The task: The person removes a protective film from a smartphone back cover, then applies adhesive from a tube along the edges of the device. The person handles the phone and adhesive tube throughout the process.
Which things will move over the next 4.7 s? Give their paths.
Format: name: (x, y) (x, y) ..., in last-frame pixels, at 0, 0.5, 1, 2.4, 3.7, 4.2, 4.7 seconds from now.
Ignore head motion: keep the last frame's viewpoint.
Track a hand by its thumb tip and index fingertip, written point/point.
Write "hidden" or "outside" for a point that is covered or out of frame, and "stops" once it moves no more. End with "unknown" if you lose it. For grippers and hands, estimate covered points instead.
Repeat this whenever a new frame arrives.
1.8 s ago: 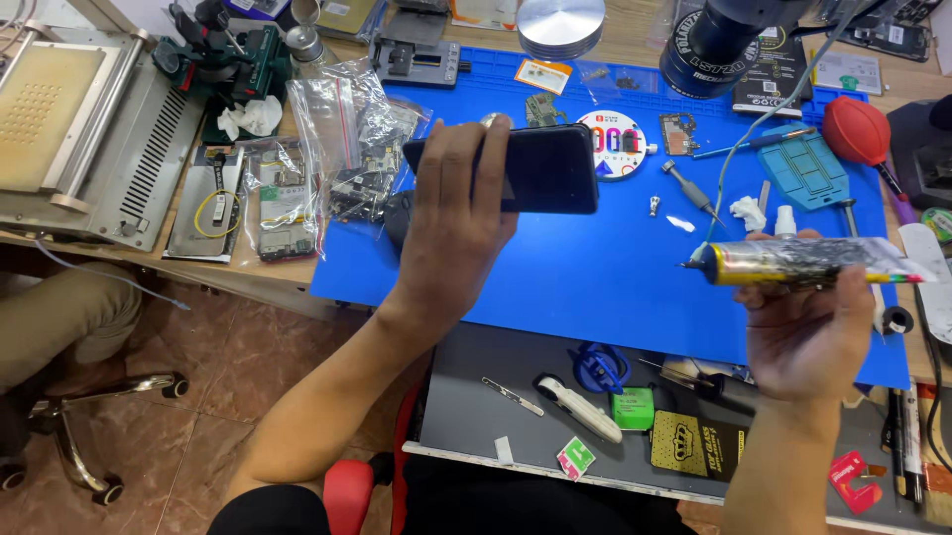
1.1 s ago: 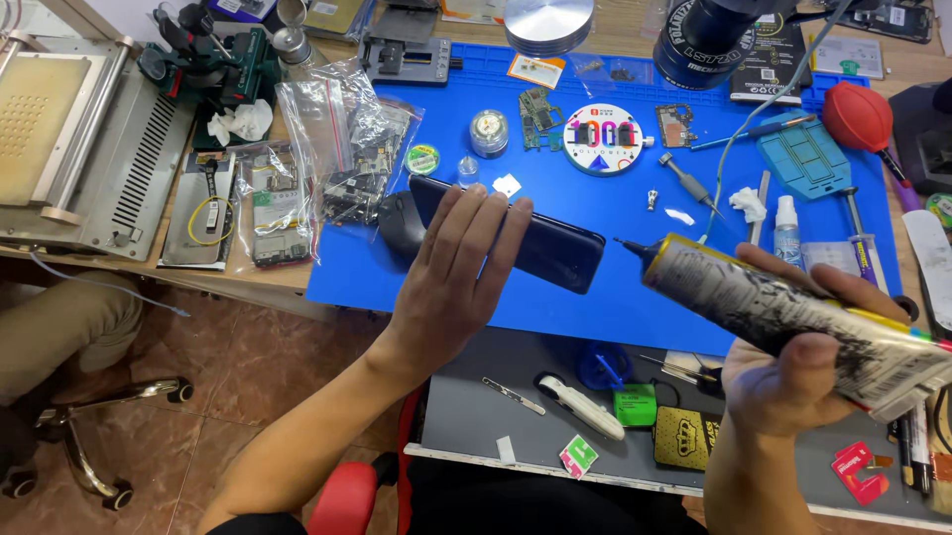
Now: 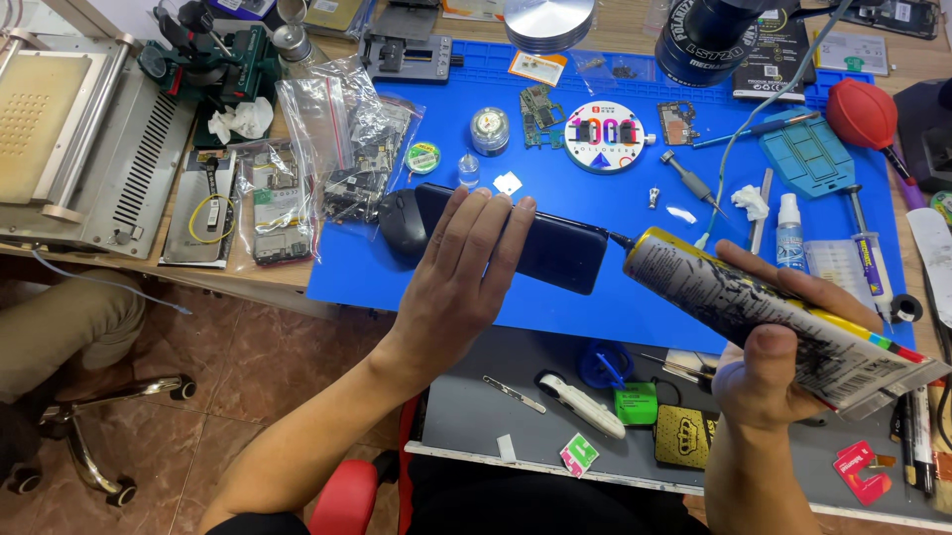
yellow and silver adhesive tube: (771, 312) (770, 313) (766, 313) (790, 222) (739, 294) (732, 298) (730, 300)
left hand: (503, 239)/(530, 212) (498, 242)/(527, 211) (502, 246)/(525, 210) (520, 290)/(510, 204) (507, 280)/(486, 196) stops
right hand: (775, 333)/(799, 290) (772, 334)/(797, 291) (769, 333)/(799, 295) (867, 260)/(807, 221) (760, 307)/(742, 268) (743, 311)/(739, 276) (739, 315)/(744, 281)

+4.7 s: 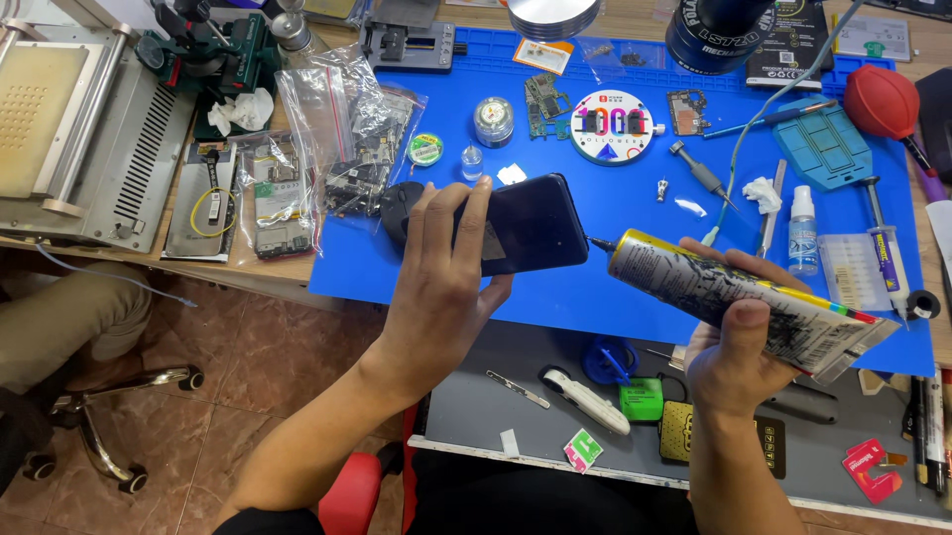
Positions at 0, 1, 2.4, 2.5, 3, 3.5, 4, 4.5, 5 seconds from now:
dark blue smartphone: (503, 229) (495, 224) (533, 273) stops
yellow and silver adhesive tube: (741, 296) (733, 301) (740, 231) (736, 232) (738, 232) (739, 232) (742, 234) stops
left hand: (510, 277)/(490, 191) (506, 271)/(481, 185) (536, 334)/(529, 234) (537, 336)/(528, 237) (534, 334)/(528, 237) (531, 328)/(524, 233) stops
right hand: (750, 312)/(756, 276) (742, 315)/(745, 285) (750, 240)/(726, 217) (739, 243)/(719, 218) (723, 244)/(718, 214) (718, 246)/(720, 215) (721, 246)/(721, 218) (720, 247)/(722, 216) (721, 251)/(731, 221)

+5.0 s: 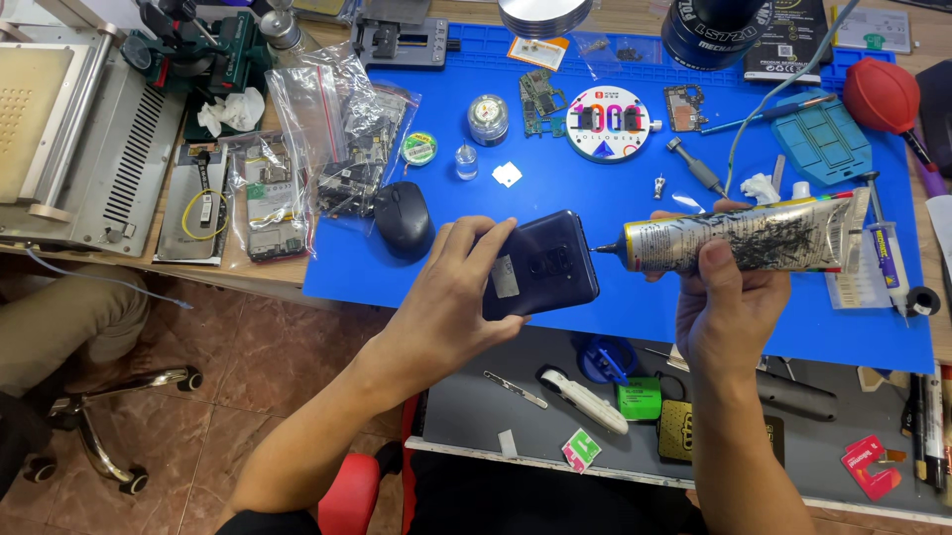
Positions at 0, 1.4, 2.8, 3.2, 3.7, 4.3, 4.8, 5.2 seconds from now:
dark blue smartphone: (527, 270) (524, 264) (545, 266) (560, 277) (555, 278) (551, 278) (558, 286) (562, 298)
yellow and silver adhesive tube: (741, 239) (743, 246) (657, 412) (665, 418) stops
left hand: (524, 326)/(516, 230) (524, 320)/(514, 224) (542, 341)/(566, 251) (558, 331)/(561, 232) (547, 329)/(550, 231) (546, 329)/(546, 232) (550, 335)/(553, 239) (555, 338)/(562, 252)
right hand: (718, 250)/(728, 219) (716, 258)/(722, 225) (659, 404)/(642, 370) (671, 300)/(663, 274) (661, 293)/(643, 271) (658, 296)/(640, 275) (663, 293)/(647, 273) (668, 286)/(650, 267)

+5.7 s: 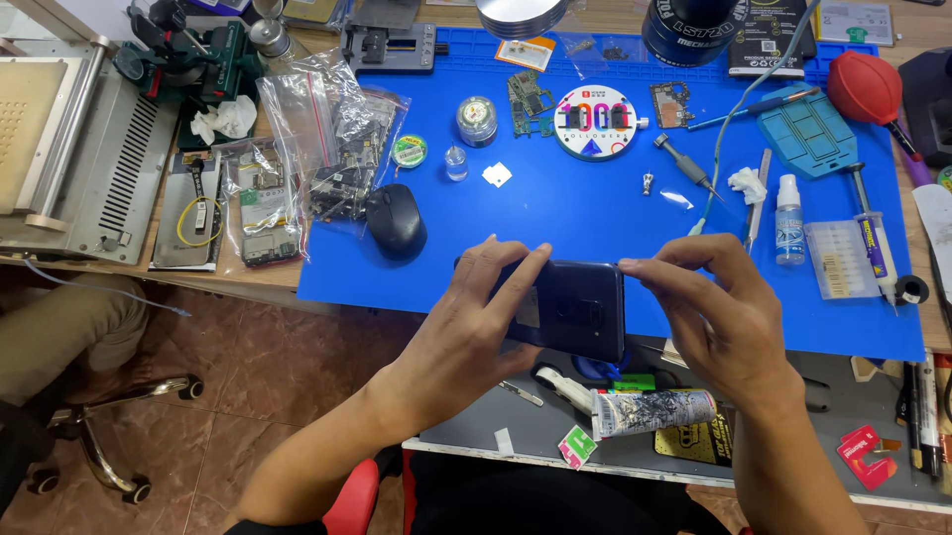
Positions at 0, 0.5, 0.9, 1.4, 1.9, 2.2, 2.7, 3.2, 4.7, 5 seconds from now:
dark blue smartphone: (543, 305) (520, 285) (529, 275) (542, 288) (529, 259) (481, 210) (482, 238) (529, 264) (510, 296) (519, 333)
yellow and silver adhesive tube: (654, 410) (654, 410) (668, 415) (862, 290) (771, 248) (680, 272) (667, 264) (608, 269) stops
left hand: (529, 337)/(548, 258) (509, 301)/(536, 251) (524, 284)/(546, 254) (534, 291)/(570, 270) (540, 316)/(516, 215) (464, 217)/(500, 194) (453, 267)/(515, 206) (535, 320)/(553, 242) (484, 332)/(558, 267) (489, 382)/(567, 314)
right hand: (654, 284)/(634, 271) (660, 425)/(646, 386) (682, 455)/(654, 403) (867, 320)/(881, 261) (789, 262)/(807, 207) (694, 282)/(678, 255) (689, 266)/(690, 239) (631, 316)/(650, 249) (559, 330)/(628, 242) (552, 309)/(549, 260)

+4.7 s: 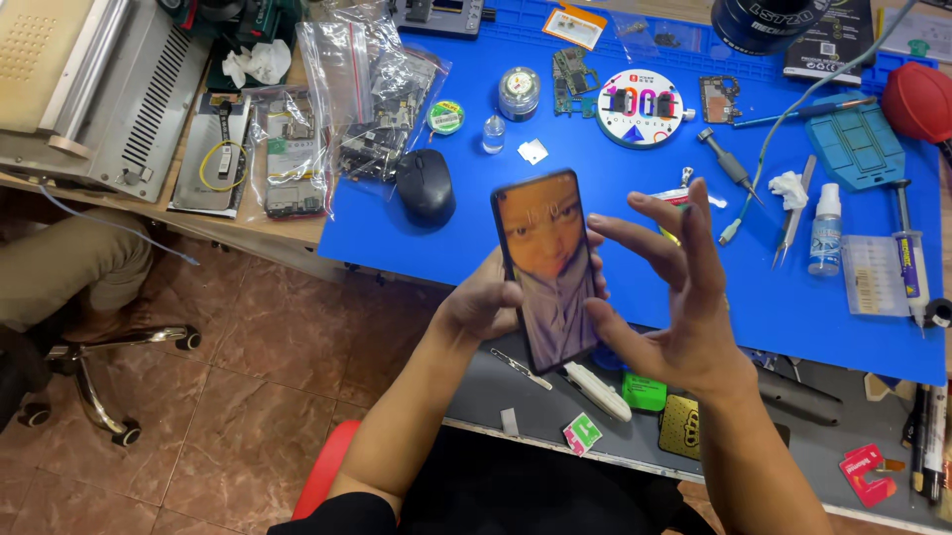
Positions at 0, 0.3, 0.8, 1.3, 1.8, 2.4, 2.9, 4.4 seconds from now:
dark blue smartphone: (547, 270) (552, 309) (527, 222) (532, 245) (533, 262) (546, 278) (548, 281) (620, 237)
left hand: (520, 302)/(597, 247) (516, 355)/(599, 296) (498, 249)/(539, 183) (517, 300)/(536, 200) (536, 323)/(556, 221) (504, 313)/(582, 237) (519, 325)/(583, 242) (503, 245)/(494, 195)
right hand: (594, 309)/(695, 220) (592, 286)/(592, 237) (642, 306)/(706, 211) (667, 262)/(661, 206) (627, 266)/(649, 209) (583, 316)/(638, 206) (585, 306)/(687, 179) (671, 250)/(776, 181)

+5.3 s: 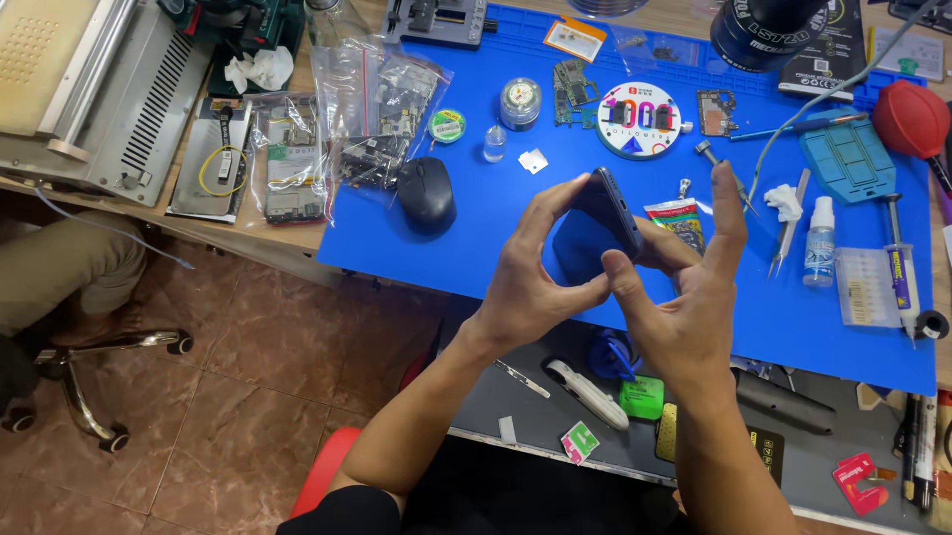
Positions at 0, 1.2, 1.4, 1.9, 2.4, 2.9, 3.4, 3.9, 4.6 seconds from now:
yellow and silver adhesive tube: (681, 238) (906, 233) (868, 281) (828, 295) (814, 290) (813, 293) (810, 295) (798, 297) (791, 313)
left hand: (617, 278)/(588, 186) (647, 296)/(612, 213) (643, 287)/(616, 221) (637, 269)/(624, 229) (638, 269)/(625, 229) (637, 272)/(624, 227) (635, 272)/(619, 224) (631, 268)/(612, 220) (631, 267)/(608, 216)
right hand: (609, 264)/(700, 182) outside (908, 340)/outside (801, 311)/(866, 277) (784, 303)/(848, 270) (789, 312)/(858, 284) (788, 318)/(868, 295) (775, 315)/(856, 296) (775, 332)/(855, 324)

